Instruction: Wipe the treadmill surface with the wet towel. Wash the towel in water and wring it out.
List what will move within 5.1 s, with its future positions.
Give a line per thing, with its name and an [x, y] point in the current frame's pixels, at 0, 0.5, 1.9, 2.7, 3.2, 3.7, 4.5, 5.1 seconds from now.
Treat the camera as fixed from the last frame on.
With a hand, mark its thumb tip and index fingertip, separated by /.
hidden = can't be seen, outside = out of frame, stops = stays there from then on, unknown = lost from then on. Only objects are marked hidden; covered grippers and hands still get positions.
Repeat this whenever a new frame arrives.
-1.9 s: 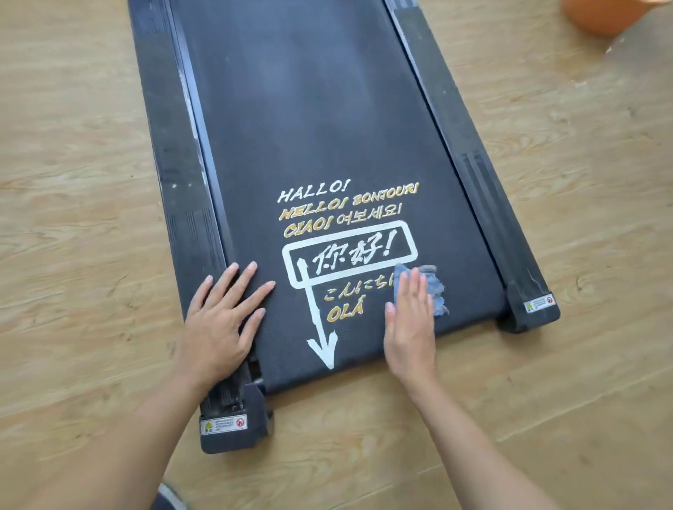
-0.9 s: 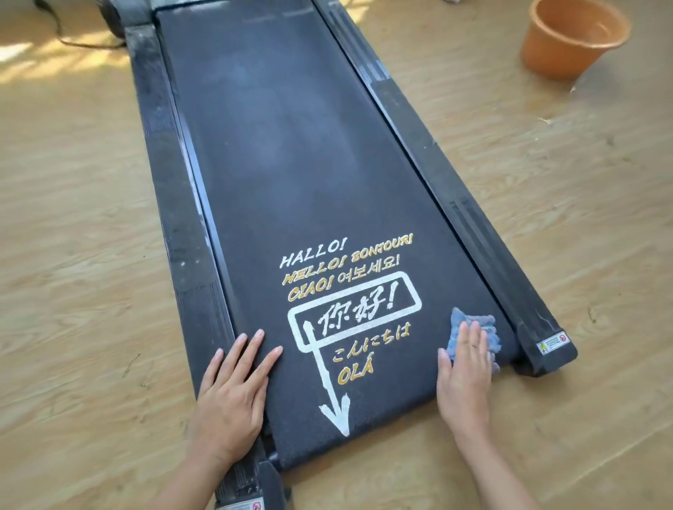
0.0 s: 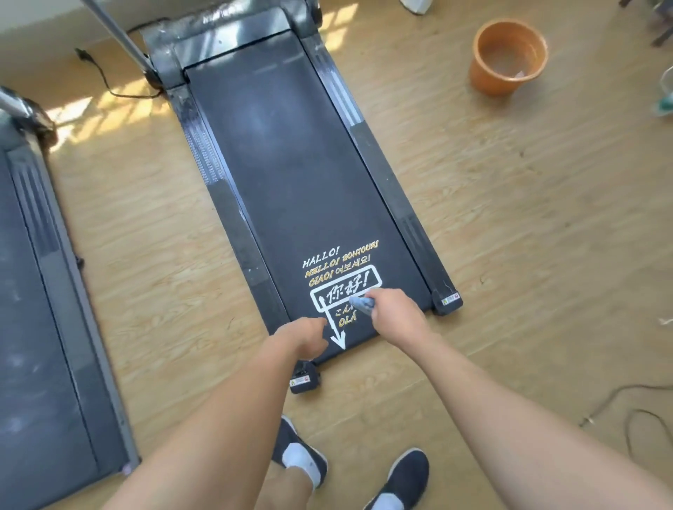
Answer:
blue striped towel: [363, 303] [653, 81] [520, 53] [514, 51] [505, 51] [501, 62] [496, 66] [502, 66]
left hand: [322, 337]/[323, 319] [489, 112]/[494, 113] [505, 56]/[502, 57] [513, 44]/[506, 52] [487, 58]/[490, 58] [491, 66]/[485, 69] [491, 61]/[482, 65] [487, 60]/[500, 61]
right hand: [380, 307]/[371, 306] outside/[666, 72] [528, 39]/[524, 43] [517, 45]/[511, 48] [515, 42]/[511, 45] [506, 50]/[507, 56] [503, 56]/[505, 63] [489, 58]/[488, 63]

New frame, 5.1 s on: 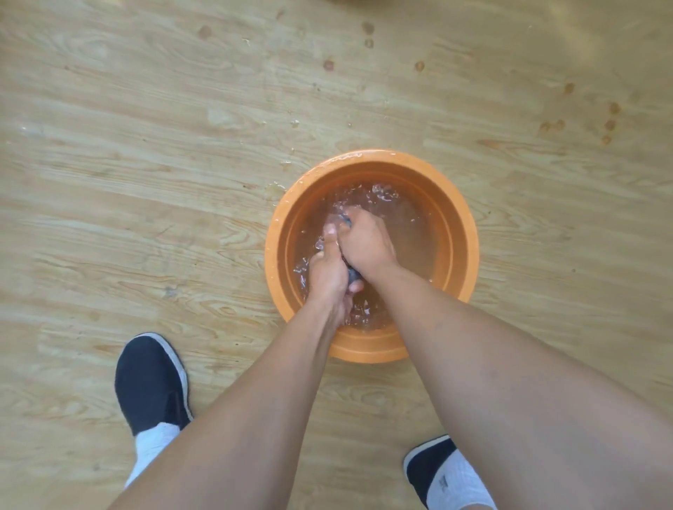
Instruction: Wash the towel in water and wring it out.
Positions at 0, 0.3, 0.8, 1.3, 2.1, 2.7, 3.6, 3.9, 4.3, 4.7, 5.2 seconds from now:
blue striped towel: [350, 263] [360, 260] [361, 247] [350, 259] [363, 268] [364, 228] [368, 238] [357, 268] [366, 244] [365, 236] [374, 251]
left hand: [332, 226]/[352, 250] [327, 241]/[330, 256] [362, 254]/[370, 266] [330, 235]/[334, 256] [355, 251]/[347, 270] [350, 228]/[367, 239] [358, 233]/[367, 235] [344, 240]/[356, 258] [351, 234]/[330, 227] [347, 233]/[361, 248] [366, 278]/[355, 266]
right hand: [344, 221]/[340, 228] [390, 232]/[388, 243] [347, 234]/[352, 243] [372, 239]/[372, 246] [366, 238]/[360, 232] [350, 222]/[354, 227] [355, 234]/[358, 238] [359, 237]/[349, 229] [393, 217]/[399, 227] [360, 232]/[360, 217] [412, 221]/[410, 220]

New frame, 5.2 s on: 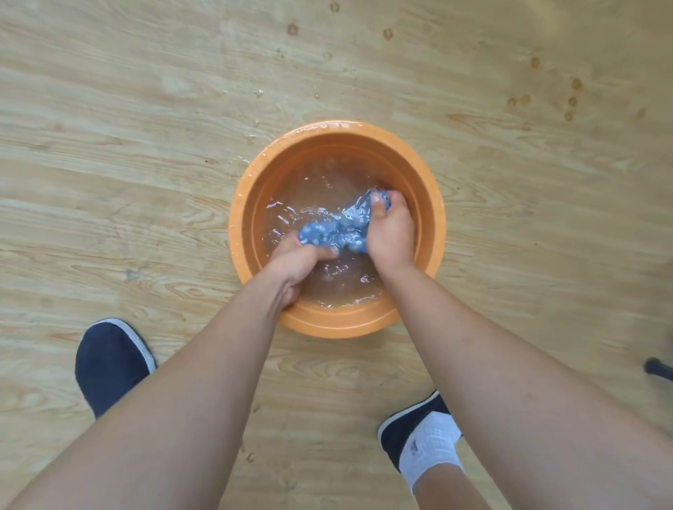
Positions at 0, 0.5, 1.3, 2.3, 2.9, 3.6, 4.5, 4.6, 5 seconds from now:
blue striped towel: [344, 228] [349, 226] [346, 235] [323, 234] [349, 255] [371, 260] [366, 261] [360, 254] [331, 189]
left hand: [336, 256]/[326, 244] [309, 211]/[296, 204] [319, 228]/[329, 214] [284, 209]/[286, 221] [332, 252]/[346, 233] [363, 288]/[386, 258] [338, 237]/[362, 200] [386, 241]/[388, 226] [368, 161]/[360, 217]
right hand: [381, 197]/[379, 196] [391, 192]/[387, 212] [366, 213]/[368, 205] [351, 222]/[340, 211] [356, 231]/[344, 227] [380, 210]/[345, 227] [387, 177]/[324, 223] [444, 178]/[318, 222] [455, 277]/[396, 291]

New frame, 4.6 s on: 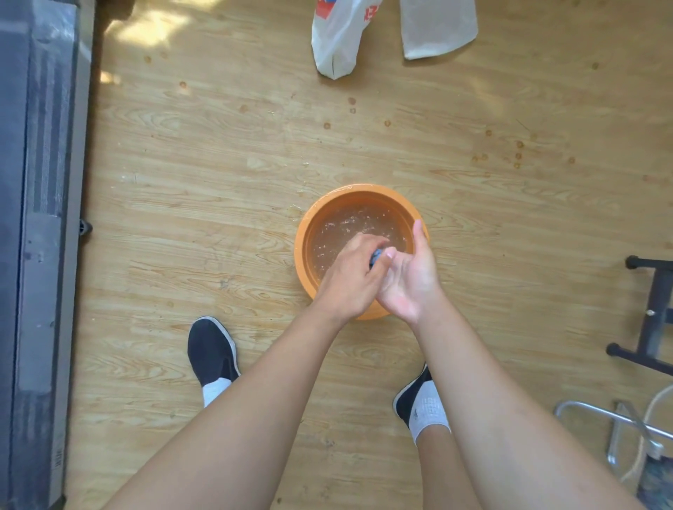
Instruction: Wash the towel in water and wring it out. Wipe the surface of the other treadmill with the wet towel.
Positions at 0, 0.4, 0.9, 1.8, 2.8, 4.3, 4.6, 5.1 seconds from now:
blue striped towel: [375, 258] [360, 227] [363, 242] hidden hidden hidden hidden hidden
left hand: [387, 250]/[389, 244] [377, 213]/[374, 240] [368, 235]/[365, 271] unknown
right hand: [412, 221]/[354, 243] [426, 270]/[396, 280] [419, 238]/[394, 252] unknown

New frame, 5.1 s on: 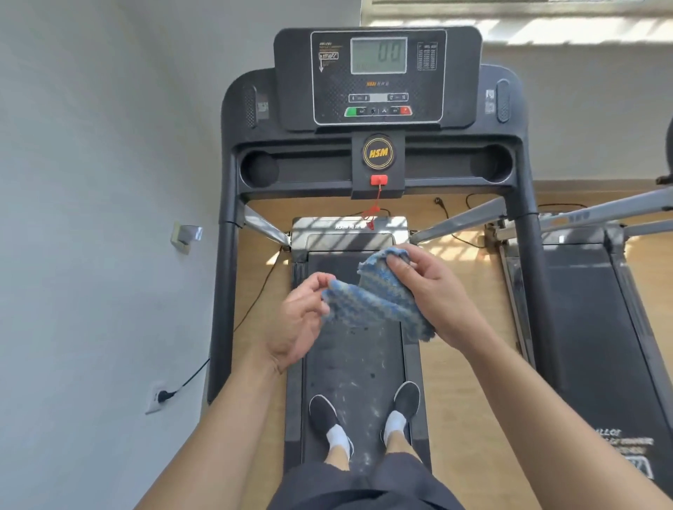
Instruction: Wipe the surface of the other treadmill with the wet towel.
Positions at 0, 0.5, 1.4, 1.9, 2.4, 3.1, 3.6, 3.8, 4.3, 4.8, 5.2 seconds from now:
blue striped towel: [379, 299] [391, 302] [394, 302] [399, 302] [374, 320] [383, 330] [394, 306] [378, 303] [370, 312] [352, 309] [322, 288]
left hand: [334, 308]/[340, 290] [383, 292]/[382, 281] [376, 288]/[341, 254] [378, 307]/[370, 302] [376, 286]/[368, 297] [380, 291]/[373, 301] [368, 303]/[367, 287] [362, 283]/[375, 287] [365, 304]/[367, 299] [326, 326]/[323, 320] [314, 304]/[306, 293]
right hand: [390, 257]/[377, 263] [400, 270]/[411, 282] [427, 291]/[421, 296] [441, 295]/[430, 294] [403, 313]/[402, 283] [409, 343]/[386, 325] [419, 296]/[421, 285] [390, 312]/[387, 283] [372, 308]/[378, 305] [350, 309]/[354, 308] [324, 290]/[324, 287]

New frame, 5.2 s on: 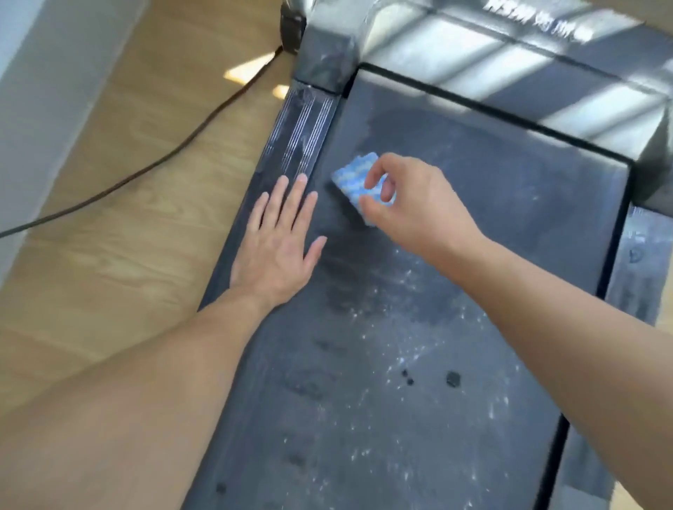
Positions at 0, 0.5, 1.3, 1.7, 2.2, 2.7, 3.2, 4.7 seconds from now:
blue striped towel: [361, 184] [353, 112] [361, 102] [305, 217] [362, 126] [405, 87] [409, 174] [428, 121]
left hand: [315, 233]/[302, 190] [317, 229]/[305, 186] [287, 236]/[268, 196] [276, 235]/[267, 198] [276, 234]/[267, 197] [285, 235]/[266, 196] [284, 233]/[265, 195] [306, 218]/[281, 170]
right hand: [369, 195]/[372, 186] [366, 126]/[363, 115] [380, 108]/[375, 102] [320, 234]/[305, 230] [376, 136]/[372, 133] [419, 96]/[420, 92] [421, 180]/[418, 180] [442, 130]/[437, 119]

